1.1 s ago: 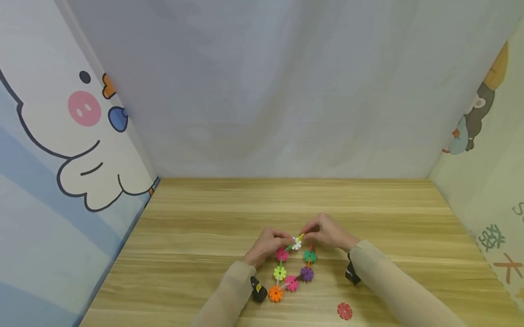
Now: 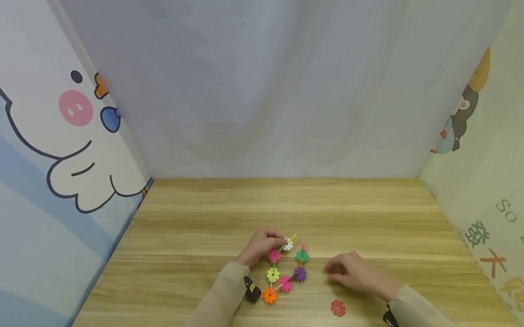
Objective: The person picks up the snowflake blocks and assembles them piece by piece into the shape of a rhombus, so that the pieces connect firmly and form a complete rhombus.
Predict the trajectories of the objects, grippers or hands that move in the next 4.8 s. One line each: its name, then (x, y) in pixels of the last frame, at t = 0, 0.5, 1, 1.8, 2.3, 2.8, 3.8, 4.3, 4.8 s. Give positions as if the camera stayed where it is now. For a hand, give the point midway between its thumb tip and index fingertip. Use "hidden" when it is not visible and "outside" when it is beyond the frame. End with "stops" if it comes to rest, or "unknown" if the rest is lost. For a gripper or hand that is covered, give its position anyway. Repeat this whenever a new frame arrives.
red snowflake block: (338, 308) (338, 308) (338, 308) (337, 306) (337, 301) (334, 276) (312, 232) (304, 231) (300, 232)
right hand: (318, 268) (325, 287) (327, 297) (327, 299) (326, 295) (325, 267) (305, 226) (299, 225) (295, 225)

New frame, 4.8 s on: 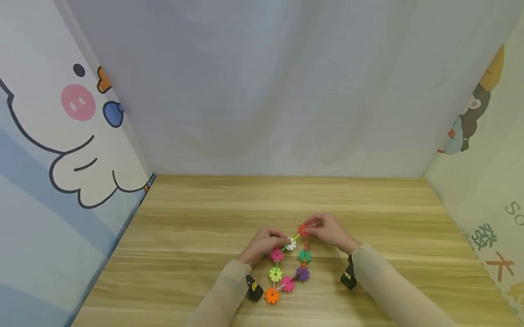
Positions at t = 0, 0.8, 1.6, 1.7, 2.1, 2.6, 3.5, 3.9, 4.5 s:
red snowflake block: (303, 231) (301, 232) (298, 232) (296, 232) (294, 235) (292, 236) (292, 238) stops
right hand: (298, 224) (298, 227) (293, 226) (291, 226) (287, 228) (294, 237) (293, 249) stops

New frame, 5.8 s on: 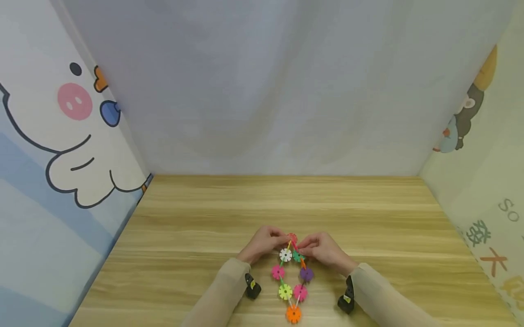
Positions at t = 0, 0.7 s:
multicolored snowflake block assembly: (292, 276) (297, 264)
red snowflake block: (292, 240) (297, 230)
right hand: (292, 245) (297, 236)

